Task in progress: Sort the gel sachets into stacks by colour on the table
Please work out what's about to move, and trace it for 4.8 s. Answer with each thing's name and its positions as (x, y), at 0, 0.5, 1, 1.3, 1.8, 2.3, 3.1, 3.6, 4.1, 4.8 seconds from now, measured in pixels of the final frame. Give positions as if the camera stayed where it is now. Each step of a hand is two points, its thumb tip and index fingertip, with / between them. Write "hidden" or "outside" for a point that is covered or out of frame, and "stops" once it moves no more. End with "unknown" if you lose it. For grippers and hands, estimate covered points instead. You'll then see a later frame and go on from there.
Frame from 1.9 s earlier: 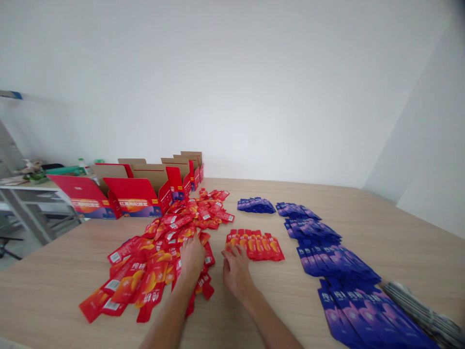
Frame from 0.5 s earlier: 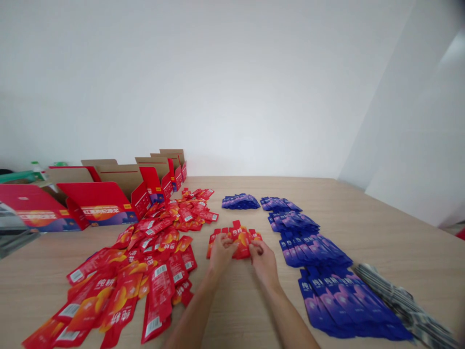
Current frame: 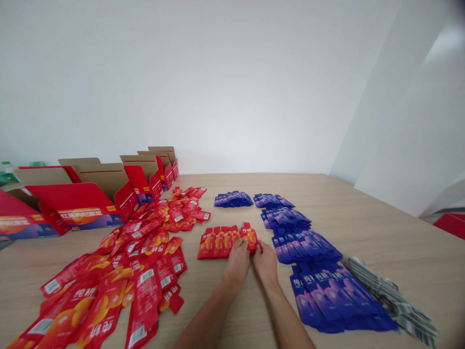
red gel sachet: (174, 244) (174, 244) (174, 244) (174, 244) (172, 243) (185, 243) (209, 240) (217, 253) (219, 258) (217, 245)
left hand: (245, 251)/(250, 243) (246, 251)/(251, 250) (229, 255)/(231, 243) (197, 253)/(198, 244) (174, 248)/(175, 243) (187, 250)/(193, 239) (204, 254)/(207, 244) (210, 265)/(214, 255) unknown
right hand: (260, 246)/(255, 241) (260, 247)/(255, 242) (245, 246)/(242, 238) (222, 253)/(217, 246) (210, 262)/(208, 245) (213, 254)/(213, 240) (211, 251)/(215, 241) (222, 241)/(223, 238) (224, 240)/(224, 244) (221, 244)/(225, 233)

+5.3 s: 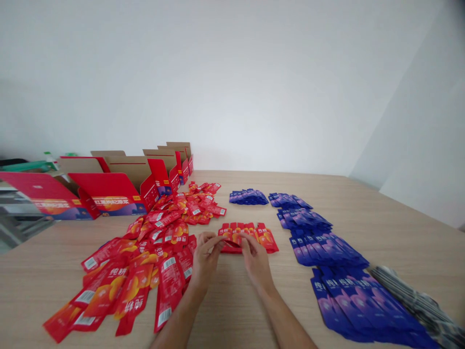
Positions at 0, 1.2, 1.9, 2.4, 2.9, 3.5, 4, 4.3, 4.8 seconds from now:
red gel sachet: (230, 242) (226, 243) (227, 257) (224, 266) (226, 266) (219, 251) (236, 255) (238, 261) (237, 251)
left hand: (222, 242)/(225, 237) (224, 246)/(228, 238) (227, 244)/(228, 244) (229, 246)/(226, 251) (232, 245)/(230, 251) (217, 235)/(222, 248) unknown
right hand: (244, 239)/(238, 236) (234, 252)/(224, 245) (235, 247)/(233, 247) (234, 246)/(235, 245) (234, 246)/(232, 249) (231, 262)/(221, 257) (244, 239)/(241, 248) (244, 240)/(244, 251) (246, 241)/(244, 239)

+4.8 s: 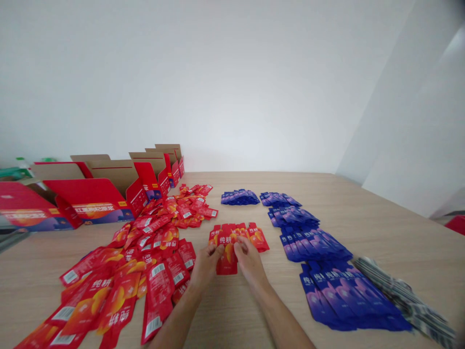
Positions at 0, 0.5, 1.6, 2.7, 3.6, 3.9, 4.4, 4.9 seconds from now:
red gel sachet: (227, 252) (246, 237) (252, 237) (248, 234) (247, 238) stops
red gel sachet: hidden hidden hidden hidden (184, 245) (189, 249) (207, 245) (218, 247)
left hand: (224, 245)/(224, 255) (244, 242)/(239, 235) (247, 247)/(251, 241) (232, 260)/(232, 242) (192, 255)/(190, 249) (182, 252)/(180, 245) (202, 256)/(198, 241) (214, 253)/(215, 257)
right hand: (236, 242)/(234, 240) (250, 251)/(251, 233) (263, 248)/(255, 239) (249, 252)/(243, 239) (220, 262)/(210, 254) (219, 260)/(210, 254) (219, 249)/(216, 246) (225, 245)/(226, 254)

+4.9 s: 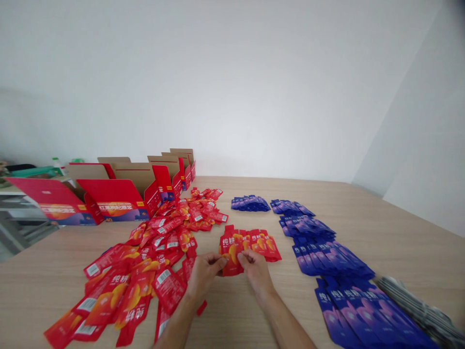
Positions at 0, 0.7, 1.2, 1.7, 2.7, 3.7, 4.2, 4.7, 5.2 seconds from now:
red gel sachet: (230, 253) (241, 268) (236, 256) (244, 246) (253, 242) (252, 245) stops
red gel sachet: (186, 240) (186, 240) (186, 240) (186, 240) (186, 240) (186, 240) (186, 240) (188, 244) (208, 251)
left hand: (227, 259)/(227, 263) (236, 272)/(236, 275) (232, 259)/(232, 262) (243, 247)/(238, 243) (249, 259)/(245, 244) (240, 266)/(236, 245) (208, 275)/(202, 261) (203, 274)/(203, 274) (203, 253)/(206, 257)
right hand: (238, 252)/(238, 261) (246, 247)/(250, 259) (245, 251)/(247, 243) (252, 263)/(252, 249) (261, 257)/(261, 246) (255, 260)/(256, 246) (224, 276)/(221, 258) (213, 287)/(214, 268) (214, 276)/(223, 251)

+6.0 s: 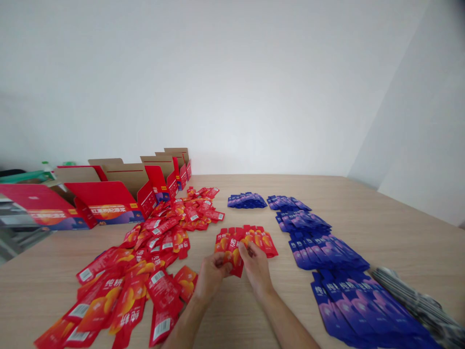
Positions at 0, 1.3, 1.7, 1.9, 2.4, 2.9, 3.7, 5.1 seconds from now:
red gel sachet: (234, 255) (242, 264) (243, 271) (230, 253) (220, 252) (223, 254) (226, 255) (229, 264)
left hand: (234, 263)/(234, 258) (243, 273)/(241, 279) (238, 265)/(241, 282) (225, 254)/(231, 264) (215, 252)/(222, 252) (216, 250)/(228, 258) (217, 254)/(215, 248) (226, 268)/(228, 262)

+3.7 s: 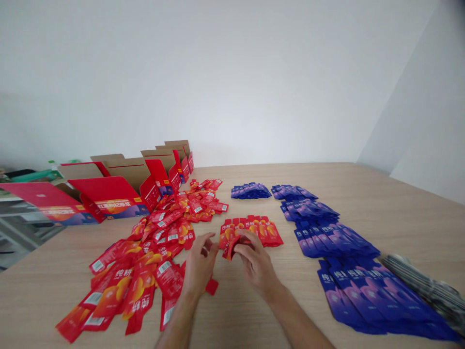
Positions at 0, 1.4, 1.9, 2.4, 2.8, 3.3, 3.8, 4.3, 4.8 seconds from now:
red gel sachet: (230, 246) (233, 255) (230, 269) (228, 274) (234, 281) (234, 280) (238, 258) (230, 242) (240, 232)
left hand: (221, 246)/(218, 240) (230, 260)/(232, 253) (226, 253)/(229, 259) (228, 250)/(230, 256) (233, 251)/(232, 259) (235, 251)/(233, 261) (218, 240)/(221, 261) (225, 246)/(228, 249) (237, 233)/(235, 228)
right hand: (243, 252)/(232, 250) (240, 257)/(233, 254) (236, 259)/(233, 257) (234, 258)/(229, 256) (238, 251)/(238, 252) (238, 251)/(243, 247) (249, 245)/(248, 249) (238, 259)/(234, 246) (249, 242)/(245, 234)

